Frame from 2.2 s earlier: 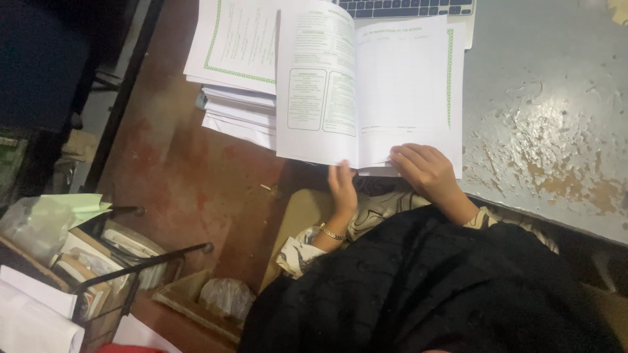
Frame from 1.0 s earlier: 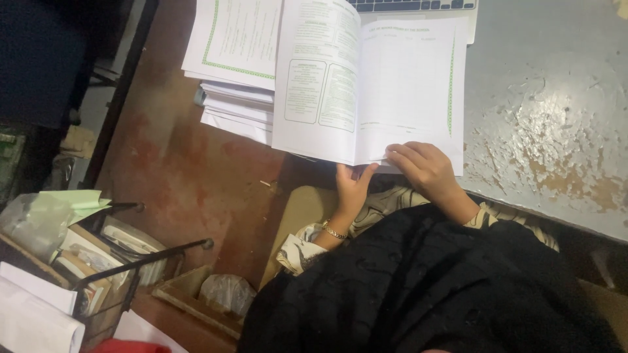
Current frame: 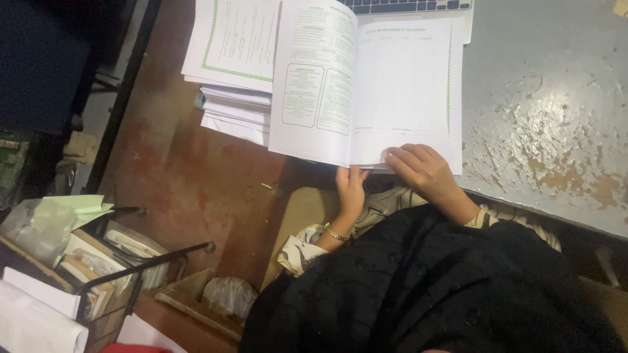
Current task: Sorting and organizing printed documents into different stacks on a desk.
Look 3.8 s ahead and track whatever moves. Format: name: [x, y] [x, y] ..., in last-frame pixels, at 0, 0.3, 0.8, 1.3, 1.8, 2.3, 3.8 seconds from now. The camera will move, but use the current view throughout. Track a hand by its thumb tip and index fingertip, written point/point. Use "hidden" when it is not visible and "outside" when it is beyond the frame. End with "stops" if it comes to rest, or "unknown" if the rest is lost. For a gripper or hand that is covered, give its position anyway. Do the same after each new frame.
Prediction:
green-bordered printed booklet: [355, 88] [354, 88] [353, 88] [354, 88] [354, 88] [356, 88] [385, 92]
left hand: [357, 163]/[349, 150] [354, 166]/[349, 155] [353, 166]/[347, 152] [354, 166]/[346, 151] [354, 166]/[346, 150] [354, 166]/[350, 155] [346, 159]/[347, 181]
right hand: [389, 161]/[385, 158] [399, 157]/[391, 155] [400, 156]/[393, 155] [400, 156]/[394, 155] [400, 156]/[394, 155] [403, 152]/[396, 151] [475, 78]/[475, 84]

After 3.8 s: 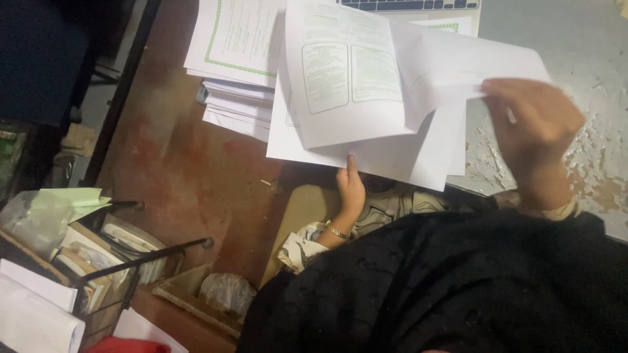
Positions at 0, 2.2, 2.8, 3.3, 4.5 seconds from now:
green-bordered printed booklet: [392, 90] [384, 92] [390, 98] [403, 101] [478, 136]
left hand: [350, 158]/[350, 180] [349, 158]/[350, 178] [369, 160]/[355, 152] [376, 169]/[370, 162] [421, 205]/[422, 181]
right hand: [487, 78]/[487, 84] [547, 43]/[547, 44] [423, 203]/[412, 186] [438, 184]/[440, 159] [519, 190]/[523, 163]

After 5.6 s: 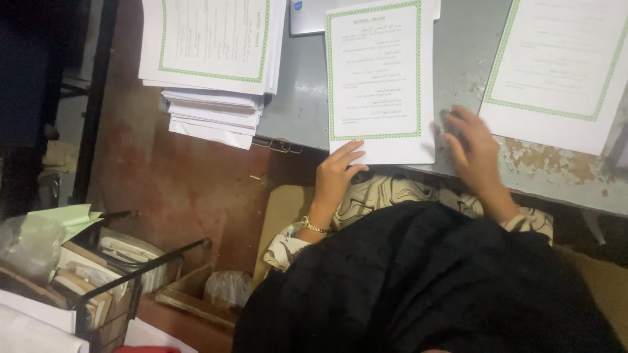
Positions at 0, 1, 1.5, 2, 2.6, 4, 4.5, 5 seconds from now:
green-bordered printed booklet: [380, 82] [378, 81] [378, 82] [381, 81] [324, 83] [329, 82] [329, 80] [345, 94]
left hand: [369, 168]/[365, 154] [353, 156]/[359, 152] [343, 156]/[350, 134] [326, 152]/[330, 143] [318, 148]/[311, 138] [321, 153]/[330, 146] [318, 154]/[319, 146] [305, 153]/[310, 170]
right hand: [445, 132]/[445, 117] [436, 135]/[432, 120] [434, 134]/[430, 124] [468, 130]/[458, 106] [373, 163]/[370, 140] [362, 149]/[361, 129] [436, 117]/[431, 118] outside

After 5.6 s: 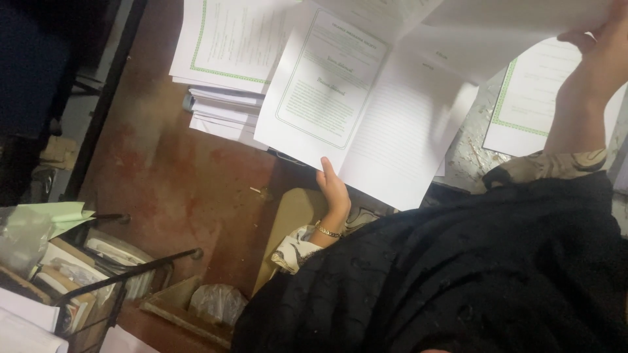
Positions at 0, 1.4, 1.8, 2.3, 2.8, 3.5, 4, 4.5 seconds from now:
green-bordered printed booklet: [375, 103] [422, 117] [426, 128] [548, 76] [562, 83] [559, 91] stops
left hand: [321, 161]/[328, 160] [361, 173]/[377, 156] [370, 185]/[382, 162] [382, 185]/[380, 162] [377, 178]/[378, 160] stops
right hand: outside [458, 187]/[443, 199] [455, 172]/[460, 156] [591, 128]/[624, 114] [604, 135]/outside [441, 123]/[455, 99] [433, 79]/[453, 54] [445, 71]/[444, 64]

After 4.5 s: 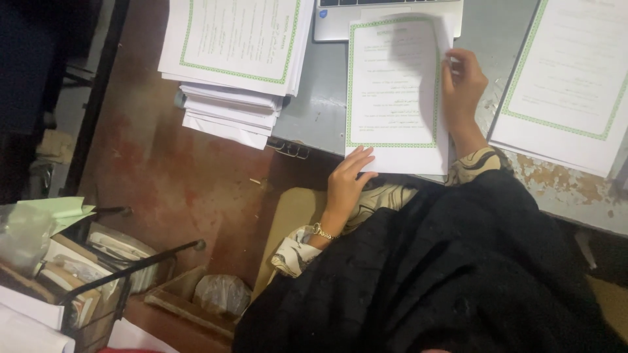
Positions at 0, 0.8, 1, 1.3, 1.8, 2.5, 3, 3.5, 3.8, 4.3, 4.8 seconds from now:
green-bordered printed booklet: [397, 93] [393, 98] [374, 99] [354, 91] [358, 86] [354, 86] [354, 86] [355, 86] [367, 91] [371, 87] [379, 95]
left hand: [375, 173]/[374, 156] [352, 164]/[356, 142] [336, 154]/[344, 158] [323, 153]/[327, 142] [364, 162]/[344, 143] [356, 164]/[343, 142] [350, 164]/[337, 147] [338, 161]/[332, 152] [338, 160]/[334, 152] [327, 156]/[319, 147] [331, 157]/[320, 147]
right hand: [447, 61]/[447, 53] [399, 134]/[403, 102] [370, 162]/[361, 130] [357, 168]/[354, 148] [365, 167]/[350, 146] [367, 164]/[351, 149] [362, 161]/[348, 149] [412, 152]/[408, 140] [443, 110]/[432, 110] unknown

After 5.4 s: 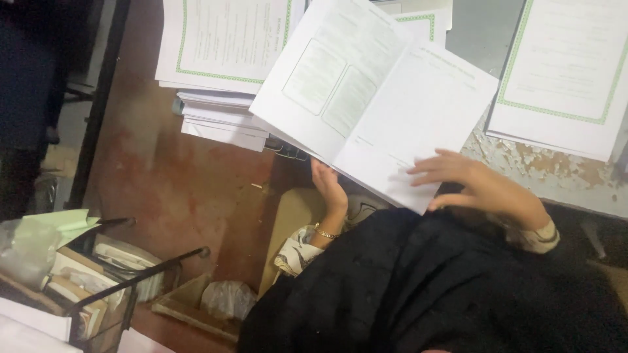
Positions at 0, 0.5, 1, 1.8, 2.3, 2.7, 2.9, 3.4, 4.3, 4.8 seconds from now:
green-bordered printed booklet: [375, 103] [389, 111] [426, 119] [535, 80] [574, 62] [565, 73] stops
green-bordered printed booklet: [420, 25] [420, 25] [420, 25] [420, 25] [420, 25] [420, 25] [389, 91] [390, 91] [388, 94] [363, 94]
left hand: [322, 159]/[318, 144] [349, 164]/[340, 161] [354, 172]/[369, 159] [390, 176]/[387, 154] [378, 173]/[376, 157] [377, 170]/[376, 159] [375, 163]/[376, 155] [368, 163]/[375, 155] [350, 158]/[357, 140] [331, 161]/[337, 154]
right hand: [431, 208]/[413, 184] [424, 190]/[426, 199] [461, 179]/[444, 153] [591, 137]/[609, 136] [596, 132]/outside [478, 132]/[502, 104] [445, 142]/[453, 118] [443, 144]/[441, 128] [447, 148]/[451, 119] [466, 145]/[464, 119]

